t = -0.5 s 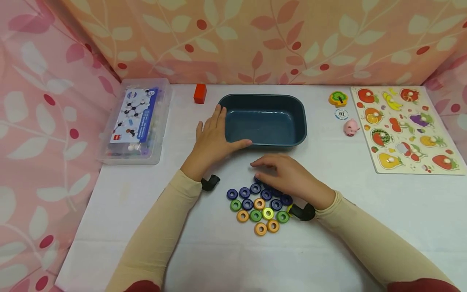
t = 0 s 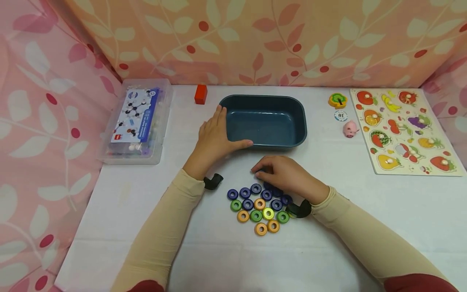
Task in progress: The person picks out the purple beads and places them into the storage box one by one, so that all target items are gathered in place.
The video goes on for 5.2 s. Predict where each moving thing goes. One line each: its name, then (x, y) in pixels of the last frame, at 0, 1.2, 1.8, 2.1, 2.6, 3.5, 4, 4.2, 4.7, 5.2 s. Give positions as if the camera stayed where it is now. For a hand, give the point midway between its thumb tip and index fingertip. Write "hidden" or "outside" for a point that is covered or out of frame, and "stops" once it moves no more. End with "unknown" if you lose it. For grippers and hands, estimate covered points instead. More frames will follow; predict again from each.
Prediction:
purple ring bead: (268, 183) (268, 183) (268, 183) (268, 183) (265, 179) (252, 113) (245, 116) stops

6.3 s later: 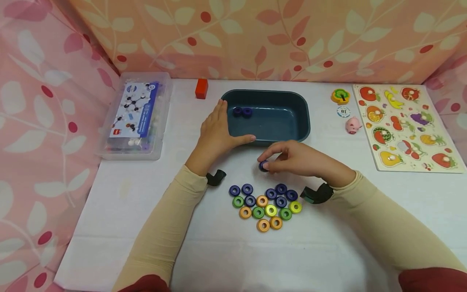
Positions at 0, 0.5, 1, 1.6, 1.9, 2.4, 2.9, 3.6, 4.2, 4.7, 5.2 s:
purple ring bead: (264, 166) (261, 110) (257, 113) stops
purple ring bead: (281, 189) (281, 189) (281, 189) (281, 189) (281, 189) (279, 185) (279, 168) (269, 112) stops
right hand: (261, 165) (260, 105) (256, 105) (274, 124) (278, 172) (275, 186) (276, 166) (268, 112) (270, 107) (283, 165) (286, 189)

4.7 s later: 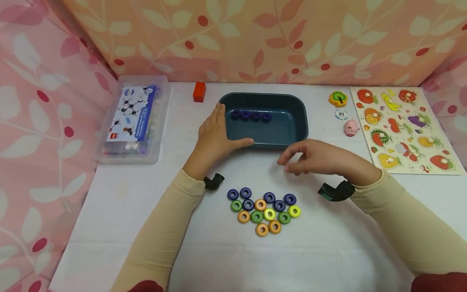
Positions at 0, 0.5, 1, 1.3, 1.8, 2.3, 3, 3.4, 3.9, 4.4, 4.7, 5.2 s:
purple ring bead: (290, 199) (289, 195) (287, 199) (286, 199) (284, 143) (277, 115) stops
purple ring bead: (269, 197) (269, 197) (269, 197) (269, 197) (269, 197) (269, 197) (269, 197) (268, 197) (269, 191) (268, 185) (271, 148) (270, 124)
right hand: (281, 168) (285, 192) (283, 197) (282, 199) (281, 139) (274, 109) (272, 138) (266, 196) (265, 193) (266, 186) (268, 148) (268, 121)

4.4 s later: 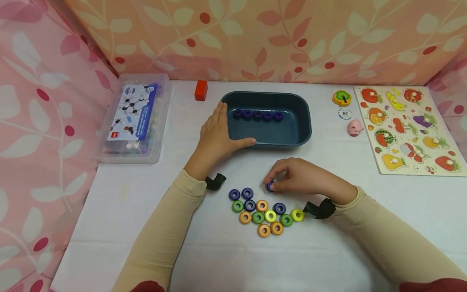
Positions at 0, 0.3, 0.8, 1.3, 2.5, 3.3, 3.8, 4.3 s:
purple ring bead: (271, 186) (274, 148) (272, 124) stops
purple ring bead: (279, 208) (279, 208) (279, 208) (279, 208) (276, 204) (265, 127) stops
right hand: (268, 187) (271, 149) (270, 120) (270, 121) (272, 206) (264, 125) (260, 121) (260, 127)

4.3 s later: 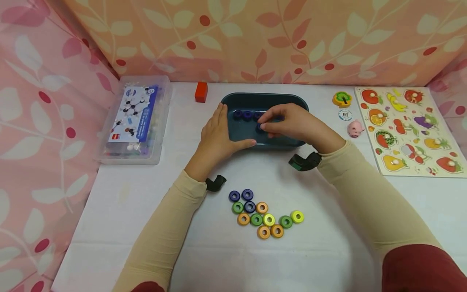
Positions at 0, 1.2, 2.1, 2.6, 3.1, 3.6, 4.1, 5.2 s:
purple ring bead: (247, 195) (260, 157) (251, 125) stops
purple ring bead: (234, 196) (234, 196) (234, 196) (234, 196) (236, 194) (240, 191) (250, 122) (238, 126)
right hand: (260, 129) (256, 158) (254, 118) (243, 176) (233, 194) (238, 190) (249, 120) (240, 194)

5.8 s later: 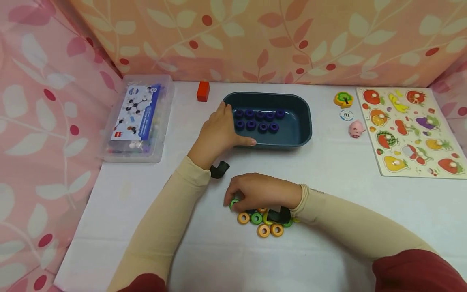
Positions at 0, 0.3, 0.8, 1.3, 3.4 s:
green ring bead: (235, 204) (236, 200) (271, 138) (278, 124) (270, 168)
right hand: (230, 209) (231, 205) (266, 135) (274, 118) (264, 165)

